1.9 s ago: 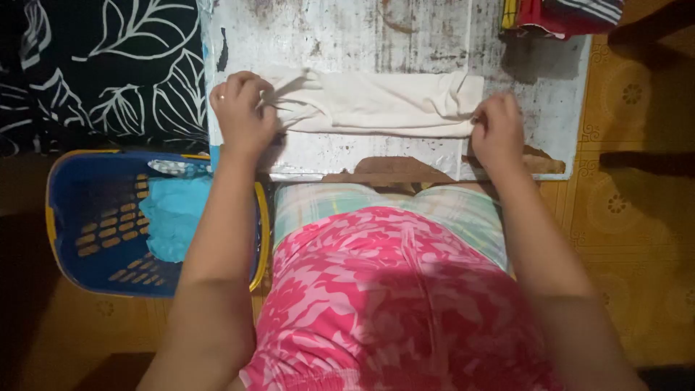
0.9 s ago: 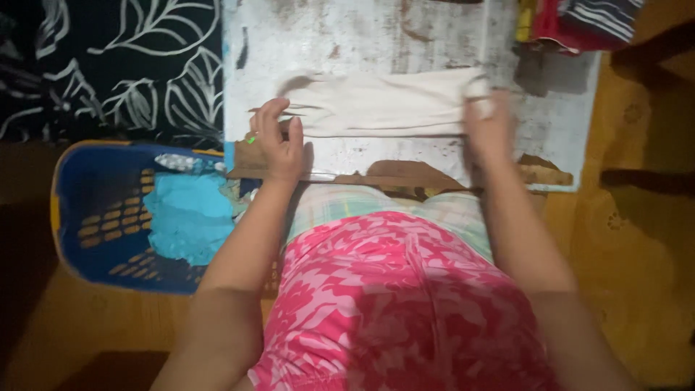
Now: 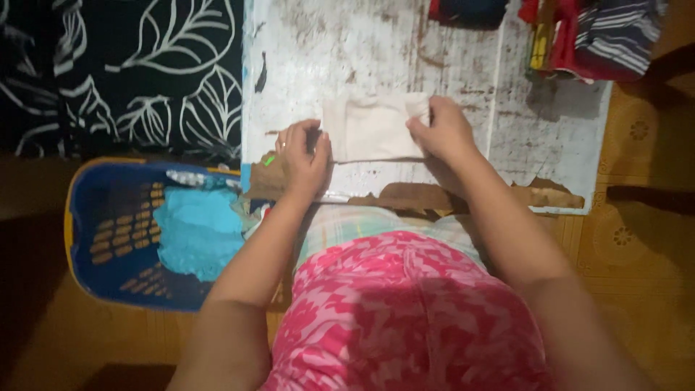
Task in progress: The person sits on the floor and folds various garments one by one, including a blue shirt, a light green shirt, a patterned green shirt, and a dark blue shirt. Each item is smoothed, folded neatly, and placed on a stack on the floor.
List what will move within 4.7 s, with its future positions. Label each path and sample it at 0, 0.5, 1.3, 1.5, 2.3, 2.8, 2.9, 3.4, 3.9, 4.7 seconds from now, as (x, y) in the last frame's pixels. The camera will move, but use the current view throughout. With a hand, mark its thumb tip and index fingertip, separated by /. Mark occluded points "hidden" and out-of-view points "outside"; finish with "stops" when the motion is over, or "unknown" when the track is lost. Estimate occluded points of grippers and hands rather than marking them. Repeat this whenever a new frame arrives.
white tank top: (375, 128) (401, 83) outside stops
turquoise blue shirt: (200, 230) (200, 230) (200, 230) (200, 230) (200, 230) (176, 240) (166, 239) (266, 205) (373, 106) (391, 107)
left hand: (325, 139)/(317, 125) (335, 145)/(321, 123) (314, 152)/(306, 135) (281, 214)/(270, 202) (237, 193)/(221, 187) (175, 218)/(166, 220) (170, 217)/(156, 215) (193, 202)/(204, 176) (311, 120)/(327, 53) (314, 52)/(315, 20)

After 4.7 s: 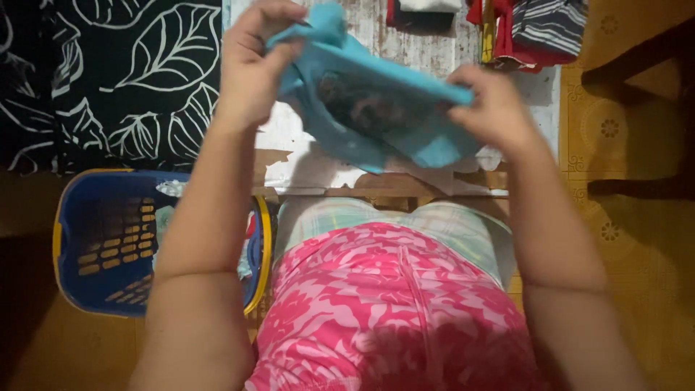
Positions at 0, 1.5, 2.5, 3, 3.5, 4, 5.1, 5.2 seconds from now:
turquoise blue shirt: (375, 103) (390, 99) (392, 105) (394, 122) (396, 126) (338, 125) outside outside
left hand: (298, 47)/(298, 16) (303, 139)/(331, 104) (330, 55)/(320, 59) (337, 140)/(320, 117) (390, 162)/(382, 110) (382, 198)/(376, 158) (391, 146)/(384, 105) (391, 146)/(384, 104)
right hand: (447, 114)/(446, 86) (478, 139)/(489, 125) (476, 84)/(477, 70) (489, 120)/(490, 112) (456, 123)/(476, 113) (366, 120)/(373, 99) outside (450, 1)/outside

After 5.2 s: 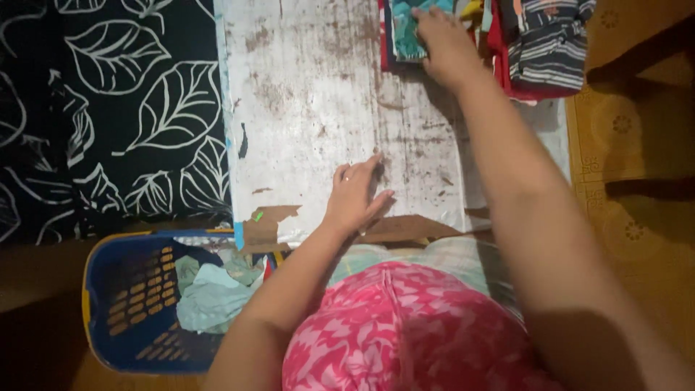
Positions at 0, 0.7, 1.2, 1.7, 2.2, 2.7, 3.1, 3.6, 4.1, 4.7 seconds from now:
turquoise blue shirt: (410, 27) outside (416, 31) stops
light mint green shirt: (212, 300) (212, 300) (212, 300) (212, 300) (212, 300) (190, 317) (187, 303) (142, 306) (301, 185) (351, 142)
left hand: (390, 195)/(376, 155) (391, 189)/(374, 150) (387, 190)/(371, 155) (343, 228)/(319, 198) (243, 254)/(229, 252) (219, 279)/(210, 282) (145, 306)/(139, 304) (147, 278)/(128, 267) (191, 147)/(194, 145) (314, 203)/(320, 175)
right hand: (428, 46)/(421, 22) (380, 14)/outside (368, 36)/outside (304, 258)/(279, 233) (297, 267)/(273, 254) (306, 267)/(286, 254) (284, 270)/(267, 258) (277, 258)/(263, 213) (414, 119)/(407, 108) (423, 203)/(427, 188)

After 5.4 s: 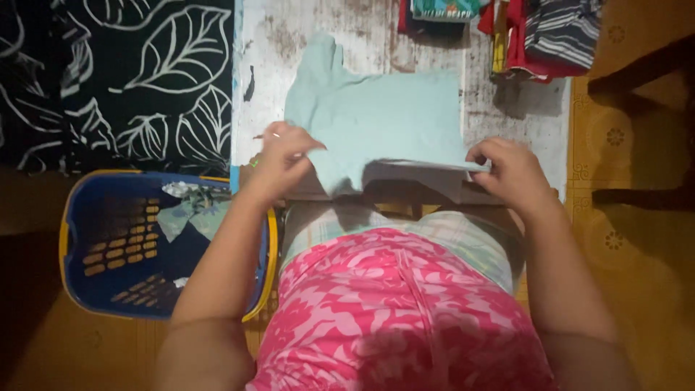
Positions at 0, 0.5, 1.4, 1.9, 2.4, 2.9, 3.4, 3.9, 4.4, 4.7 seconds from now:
light mint green shirt: (375, 125) (409, 21) (388, 108) (392, 108) (394, 106) (391, 115) (393, 133) (398, 140) (398, 140) (385, 134)
right hand: (473, 174)/(470, 159) (562, 67)/(554, 51) (473, 133)/(483, 119) (468, 107)/(482, 85) (464, 83)/(470, 71) (467, 86)/(475, 65) (482, 124)/(488, 114) (464, 137)/(485, 122) (464, 136)/(483, 125) (447, 119)/(456, 103)

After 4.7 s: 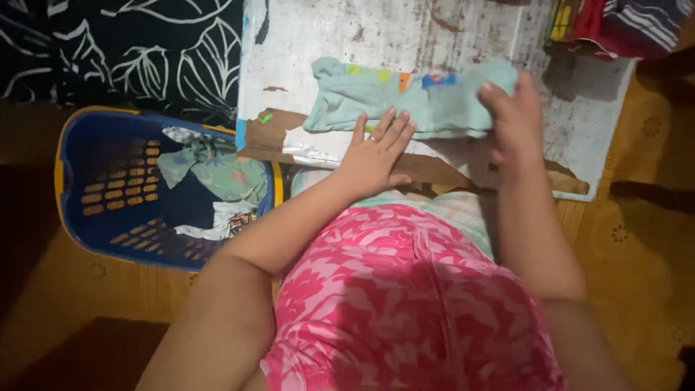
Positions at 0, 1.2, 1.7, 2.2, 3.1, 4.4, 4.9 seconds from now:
light mint green shirt: (410, 100) outside outside outside hidden hidden outside
green dinosaur print pants: (217, 174) (217, 174) (217, 174) (217, 174) (217, 174) (253, 63) (313, 39)
left hand: (405, 182)/(411, 124) (404, 113)/(401, 87) (405, 115)/(404, 86) (402, 116)/(403, 85) (325, 154)/(317, 136) (182, 73)/(176, 46) outside
right hand: (482, 89)/(495, 70) outside outside outside (315, 143)/(297, 110) (280, 174)/(273, 137) (545, 58)/(564, 32)

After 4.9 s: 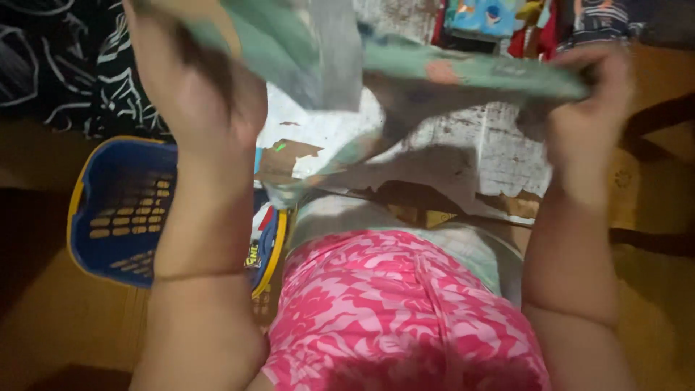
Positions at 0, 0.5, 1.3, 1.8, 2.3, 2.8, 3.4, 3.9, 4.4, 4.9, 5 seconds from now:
green dinosaur print pants: (369, 60) (352, 53) (349, 65) (416, 65) (439, 52) (422, 133) (421, 134) (410, 129) (421, 122) (428, 106) (424, 109)
left hand: outside (233, 108)/(212, 101) (395, 50)/outside unknown
right hand: (547, 94)/(563, 74) (432, 13)/outside (364, 151)/(364, 125) (383, 104)/(381, 92) (551, 135)/(540, 92) (508, 131)/(524, 105) (539, 142)/(542, 133) (612, 120)/(625, 115) (554, 147)/(555, 135) (581, 106)/(605, 97) (567, 130)/(572, 130)

